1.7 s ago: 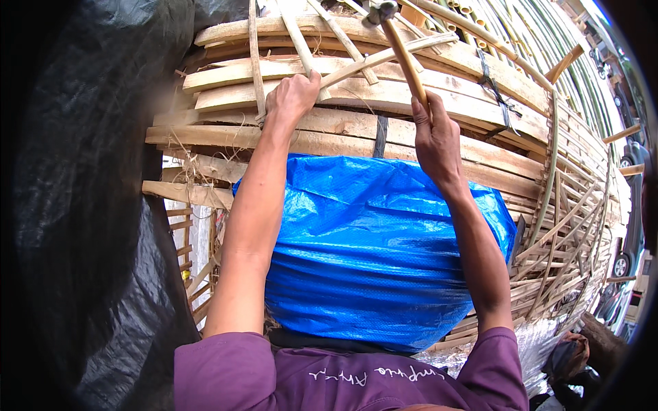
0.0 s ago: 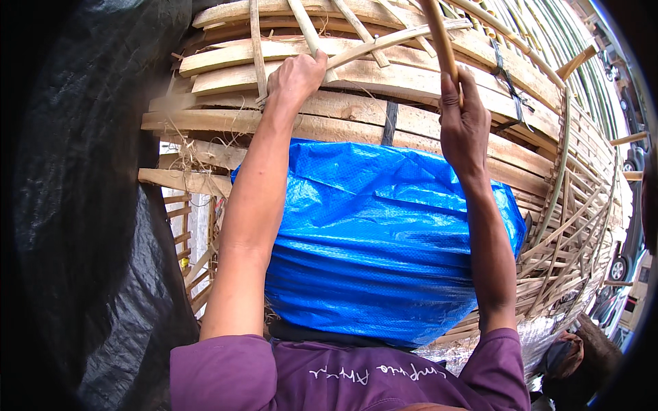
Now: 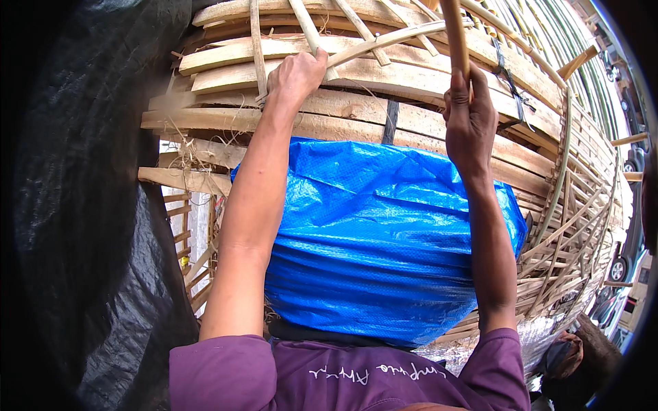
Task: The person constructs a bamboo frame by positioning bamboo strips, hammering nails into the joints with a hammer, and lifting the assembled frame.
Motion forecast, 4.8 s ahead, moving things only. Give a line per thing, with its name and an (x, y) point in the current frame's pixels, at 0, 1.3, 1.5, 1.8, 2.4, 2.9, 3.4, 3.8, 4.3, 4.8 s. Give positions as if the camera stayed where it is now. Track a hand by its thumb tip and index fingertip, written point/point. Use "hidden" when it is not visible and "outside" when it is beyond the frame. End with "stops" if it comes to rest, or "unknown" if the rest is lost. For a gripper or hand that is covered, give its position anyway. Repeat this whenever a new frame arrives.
wooden-handled hammer: (455, 36) (422, 53) (415, 54) (476, 37) (448, 76) (475, 68) (472, 57) (467, 56) (476, 86) (465, 110)
bamboo strip frame: (344, 16) (356, 23) (357, 24) (365, 28) outside outside outside outside outside outside
left hand: (322, 50)/(310, 70) (325, 50)/(312, 67) (326, 50)/(314, 67) (327, 49)/(313, 68) (324, 30)/(304, 54) (285, 1)/(276, 43) outside/(273, 34) outside/(281, 34) (316, 20)/(294, 48) (300, 8)/(286, 46)
right hand: (454, 78)/(453, 70) (432, 95)/(436, 88) (434, 90)/(437, 82) (451, 87)/(453, 82) (443, 99)/(439, 101) (457, 96)/(461, 86) (453, 97)/(459, 88) (446, 97)/(453, 87) (457, 100)/(457, 93) (448, 105)/(452, 110)

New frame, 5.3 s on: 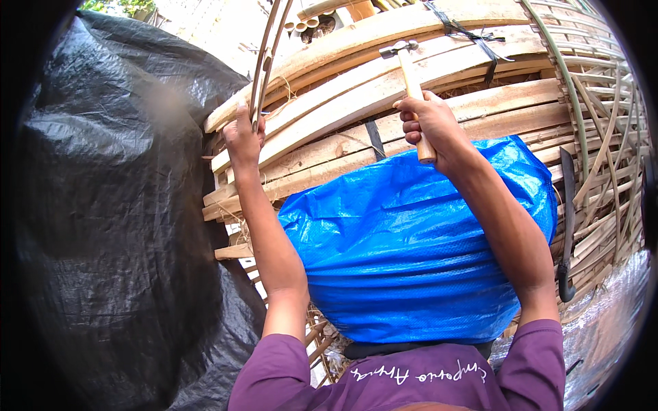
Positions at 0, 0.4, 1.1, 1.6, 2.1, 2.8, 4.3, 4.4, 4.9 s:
wooden-handled hammer: (413, 88) (413, 86) (401, 67) (376, 84) (372, 72) (387, 64) (381, 74) (382, 56) (390, 73)
bamboo strip frame: (267, 49) (275, 50) (311, 50) (317, 50) (319, 53) (322, 61) (328, 71) (325, 73) (336, 71)
left hand: (238, 102)/(263, 126) (246, 100)/(267, 127) (308, 95)/(305, 108) (316, 94)/(308, 104) (318, 92)/(314, 108) (322, 106)/(317, 119) (329, 111)/(326, 129) (325, 111)/(321, 128) (329, 108)/(312, 123)
right hand: (396, 103)/(406, 102) (398, 102)/(408, 101) (400, 90)/(405, 86) (392, 108)/(398, 97) (390, 102)/(395, 92) (397, 92)/(402, 83) (393, 98)/(395, 85) (387, 89)/(388, 70) (401, 105)/(402, 90)

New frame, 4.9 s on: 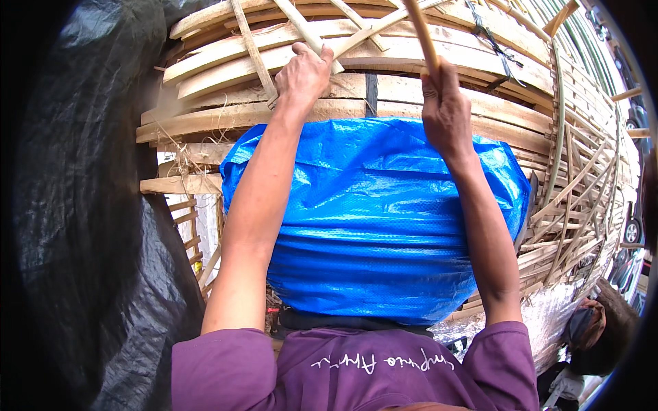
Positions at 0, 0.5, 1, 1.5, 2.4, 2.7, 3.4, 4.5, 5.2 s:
wooden-handled hammer: (425, 39) (397, 55) (407, 46) outside (434, 34) (411, 46) outside (425, 42) (463, 32)
bamboo strip frame: (350, 14) (348, 17) (351, 19) (352, 20) (352, 27) (354, 26) (355, 35) (358, 32) (355, 8)
right hand: (421, 72)/(427, 59) (413, 81)/(416, 64) (418, 77)/(427, 79) (479, 17)/(474, 31) (478, 3)/(472, 17) (419, 74)/(429, 79) (477, 15)/(468, 32) (430, 60)/(441, 70) (436, 58)/(444, 67)

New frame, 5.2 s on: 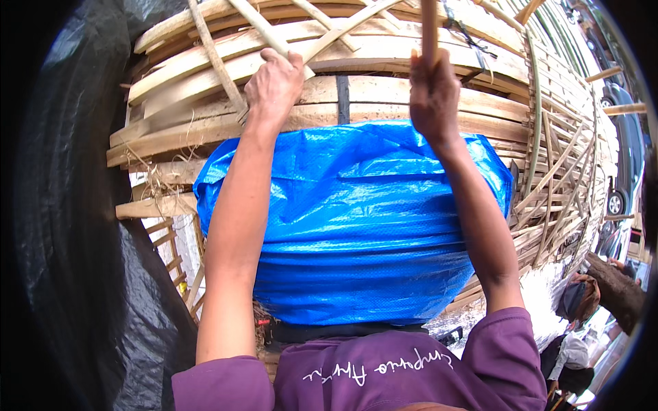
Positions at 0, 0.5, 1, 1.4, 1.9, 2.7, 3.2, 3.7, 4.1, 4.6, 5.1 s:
wooden-handled hammer: (430, 33) (415, 41) (526, 65) (519, 51) (512, 47) (505, 49) (503, 48) (500, 45) (498, 46) stops
bamboo strip frame: (319, 16) (301, 9) outside outside outside outside outside outside outside outside outside
left hand: (290, 56)/(265, 67) (281, 56)/(259, 65) (196, 24)/(217, 37) (176, 33)/(203, 61) (182, 31)/(216, 55) (183, 35)/(208, 70) (179, 38)/(202, 70) (177, 39)/(202, 66) (185, 41)/(205, 51) (164, 42)/(198, 57) (209, 30)/(214, 35)
right hand: (402, 62)/(411, 70) (407, 74)/(405, 83) (501, 75)/(490, 81) (494, 74)/(484, 81) (474, 73)/(475, 79) (470, 75)/(470, 80) (469, 74)/(468, 79) (466, 75)/(464, 78) (465, 75)/(463, 78) stops

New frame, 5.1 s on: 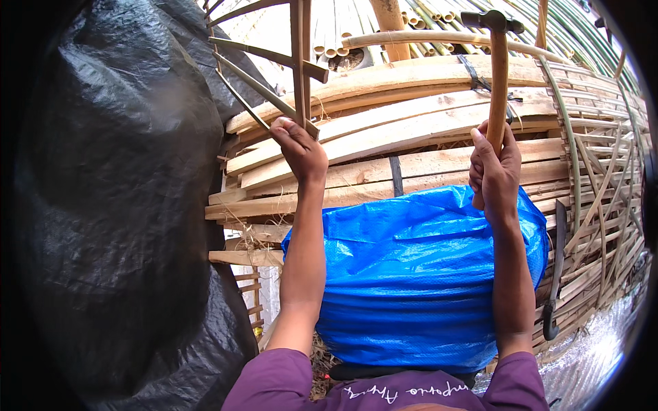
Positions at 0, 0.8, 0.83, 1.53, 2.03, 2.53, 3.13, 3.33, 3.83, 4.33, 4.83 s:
wooden-handled hammer: (499, 95) (505, 100) (505, 101) (506, 124) (512, 130) (510, 131) (502, 139) (502, 144) (503, 209) (538, 194) (557, 191)
bamboo strip frame: (269, 53) (369, 78) (371, 78) (371, 85) (369, 88) (368, 84) (372, 82) (368, 81) (369, 80) (360, 81) (358, 83)
left hand: (289, 121)/(294, 123) (352, 129)/(344, 119) (352, 129)/(344, 119) (336, 124)/(326, 113) (329, 124)/(321, 116) (334, 118)/(329, 112) (350, 116)/(345, 110) (341, 112)/(336, 107) (338, 112)/(333, 109) (327, 112)/(323, 109) (324, 113)/(321, 111)
right hand: (477, 132)/(480, 131) (484, 132)/(486, 133) (483, 132)/(485, 133) (487, 131)/(486, 129) (498, 129)/(498, 128) (495, 128)/(496, 121) (489, 129)/(489, 118) (490, 129)/(488, 118) (526, 137)/(518, 117) (571, 142)/(565, 140) (583, 149)/(583, 159)

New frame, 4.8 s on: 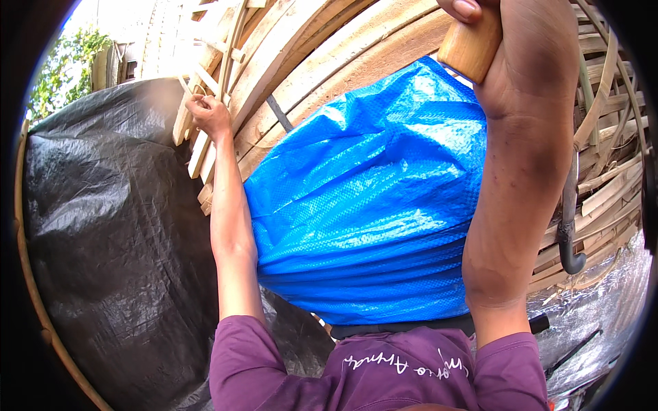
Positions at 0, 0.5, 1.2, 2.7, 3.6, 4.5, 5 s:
wooden-handled hammer: (471, 43) (458, 40) outside (460, 34) hidden outside outside
bamboo strip frame: (216, 46) (220, 37) (218, 45) (201, 56) (198, 69) (196, 62) (196, 62)
left hand: (205, 97)/(201, 98) (218, 87)/(212, 88) (247, 83)/(226, 88) (224, 73)/(222, 79) (224, 68)/(225, 74) (216, 186)/(207, 177) (229, 256)/(228, 250)

